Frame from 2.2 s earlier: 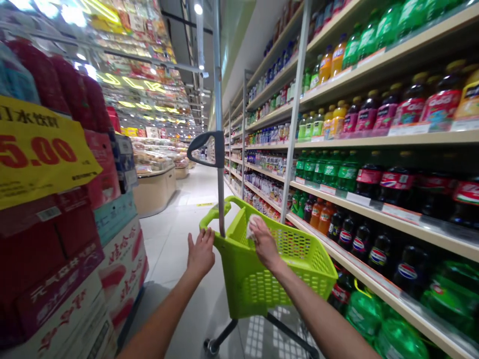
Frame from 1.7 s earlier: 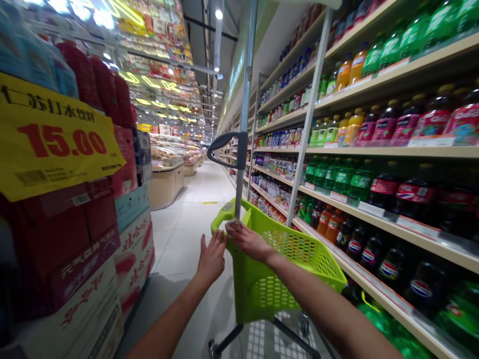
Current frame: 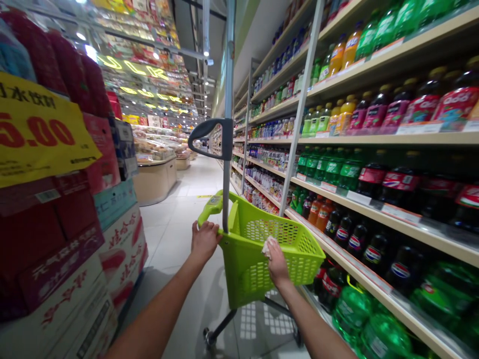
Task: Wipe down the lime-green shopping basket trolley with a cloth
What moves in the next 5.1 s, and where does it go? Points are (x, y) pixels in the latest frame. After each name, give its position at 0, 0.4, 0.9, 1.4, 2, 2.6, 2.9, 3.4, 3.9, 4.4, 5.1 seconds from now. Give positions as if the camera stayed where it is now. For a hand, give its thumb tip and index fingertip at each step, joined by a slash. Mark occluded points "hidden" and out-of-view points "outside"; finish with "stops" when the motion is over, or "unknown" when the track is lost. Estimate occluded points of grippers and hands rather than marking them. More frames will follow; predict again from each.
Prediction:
lime-green shopping basket trolley: (262, 251) (259, 244) (252, 238) (248, 239) (248, 244) (253, 245) (254, 244) (253, 245) (249, 241) stops
small white cloth: (268, 246) (260, 238) (262, 239) (260, 236) (265, 236) (287, 233) (261, 231) (275, 232) (264, 224) (257, 221) (271, 229)
left hand: (218, 232)/(219, 231) (237, 244)/(239, 236) (248, 254)/(250, 241) (237, 230)/(237, 221) (238, 230)/(239, 222) (248, 235)/(249, 226) (247, 238)/(250, 227) (280, 239)/(280, 224) (263, 231)/(267, 226) (258, 230)/(259, 221) (272, 233)/(276, 229)
right hand: (272, 255)/(265, 243) (256, 246)/(253, 236) (262, 245)/(256, 237) (259, 240)/(251, 237) (269, 239)/(262, 230) (284, 236)/(278, 226) (267, 243)/(257, 232) (283, 217)/(281, 205) (279, 229)/(280, 215) (285, 229)/(286, 214) (286, 234)/(287, 218)

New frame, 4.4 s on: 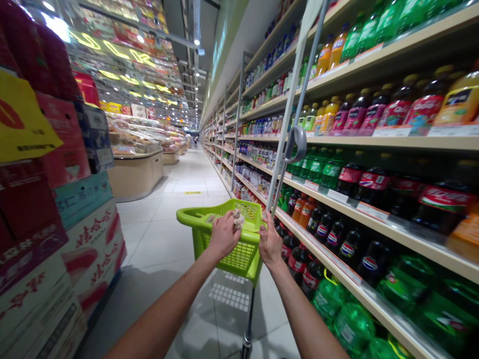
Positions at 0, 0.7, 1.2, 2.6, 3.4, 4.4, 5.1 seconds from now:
small white cloth: (237, 218) (251, 226) (248, 225) (251, 226) (219, 211) (208, 215) (242, 222)
left hand: (237, 227)/(239, 218) (251, 230)/(255, 227) (245, 231)/(251, 228) (248, 232)/(254, 228) (219, 217)/(223, 213) (210, 224)/(216, 218) (235, 232)/(242, 226)
right hand: (263, 226)/(266, 211) (264, 231)/(267, 216) (264, 236)/(267, 219) (263, 235)/(264, 219) (267, 231)/(268, 216) (266, 231)/(269, 217) (250, 227)/(252, 217)

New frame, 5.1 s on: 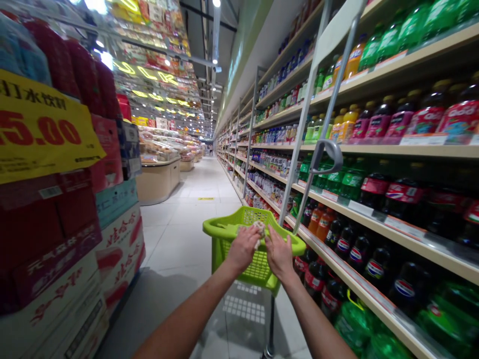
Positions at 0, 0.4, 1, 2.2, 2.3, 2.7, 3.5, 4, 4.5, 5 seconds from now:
lime-green shopping basket trolley: (249, 246) (253, 245) (259, 247) (255, 253) (254, 255) (258, 254) (264, 267) (262, 271) (260, 276) (262, 279)
small white cloth: (258, 231) (251, 231) (247, 234) (287, 257) (280, 255) (286, 254) (228, 252) (206, 263) (219, 281) (235, 308)
left hand: (252, 241)/(259, 236) (244, 239)/(252, 233) (243, 244)/(251, 235) (281, 267)/(289, 257) (272, 263)/(280, 253) (275, 263)/(286, 254) (224, 260)/(232, 251) (204, 282)/(210, 270) (219, 296)/(228, 285) (226, 298)/(246, 301)
right hand: (267, 237)/(268, 226) (270, 239)/(270, 229) (279, 235)/(279, 226) (300, 254)/(292, 246) (304, 256)/(296, 248) (314, 259)/(306, 255) (307, 270)/(305, 261) (304, 274)/(305, 263) (306, 274)/(305, 264) (231, 319)/(236, 295)

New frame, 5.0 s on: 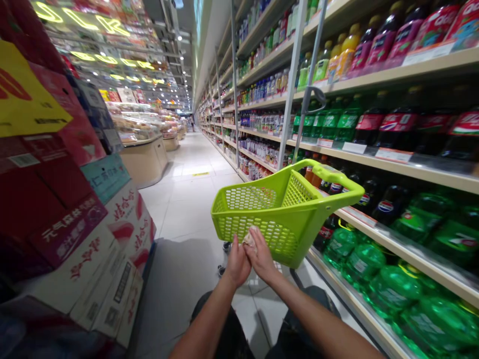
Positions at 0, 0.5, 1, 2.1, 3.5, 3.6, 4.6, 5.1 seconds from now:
small white cloth: (249, 239) (245, 234) (257, 234) (263, 223) (315, 209) (338, 185) (283, 216) (266, 227)
left hand: (241, 232)/(258, 233) (220, 237)/(223, 238) (238, 235)/(237, 222) (243, 231)/(244, 231) (281, 227)/(278, 219) (281, 225)/(278, 216) (263, 231)/(261, 219) (240, 235)/(239, 223)
right hand: (247, 248)/(248, 232) (239, 243)/(238, 244) (255, 245)/(248, 243) (259, 234)/(253, 232) (321, 221)/(312, 215) (335, 205)/(328, 195) (286, 224)/(279, 223) (263, 235)/(258, 233)

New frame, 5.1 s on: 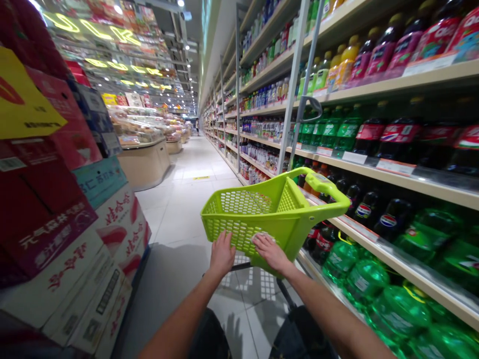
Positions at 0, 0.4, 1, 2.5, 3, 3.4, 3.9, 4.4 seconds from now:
lime-green shopping basket trolley: (262, 219) (264, 218) (267, 218) (268, 222) (268, 223) (267, 222) (272, 222) (269, 220)
small white cloth: (260, 238) (238, 235) (210, 224) (325, 200) (316, 204) (304, 203) (283, 210) (259, 215)
left hand: (231, 246)/(231, 233) (219, 245)/(219, 233) (196, 247)/(196, 236) (249, 236)/(247, 218) (251, 241)/(249, 221) (245, 243)/(244, 221) (233, 241)/(236, 223) (234, 250)/(229, 225)
right hand: (256, 247)/(251, 244) (237, 243)/(233, 241) (208, 236)/(203, 233) (336, 211)/(327, 203) (318, 216)/(311, 208) (306, 219)/(294, 210) (289, 222)/(278, 217) (262, 228)/(251, 218)

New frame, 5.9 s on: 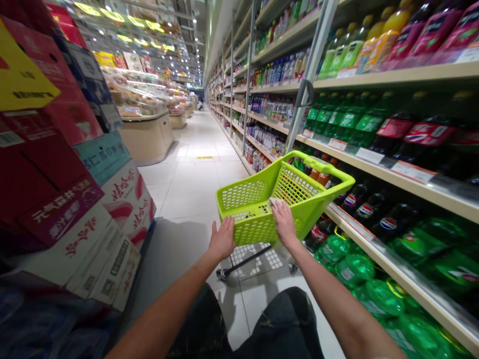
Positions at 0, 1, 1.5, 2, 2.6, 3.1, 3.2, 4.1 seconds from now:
lime-green shopping basket trolley: (273, 204) (268, 202) (265, 199) (264, 198) (259, 202) stops
small white cloth: (275, 202) (255, 205) (249, 220) (248, 225) (267, 227) (276, 225) (275, 225) hidden
left hand: (233, 241)/(233, 220) (225, 236)/(226, 221) (240, 243)/(242, 226) (230, 233)/(237, 225) (223, 235)/(228, 219) (238, 237)/(243, 224) (240, 235)/(244, 224) (225, 233)/(237, 220)
right hand: (274, 217)/(265, 208) (256, 213)/(248, 207) (251, 232)/(243, 223) (250, 241)/(242, 232) (272, 240)/(265, 230) (273, 238)/(266, 228) (275, 240)/(267, 228) (247, 253)/(240, 246)

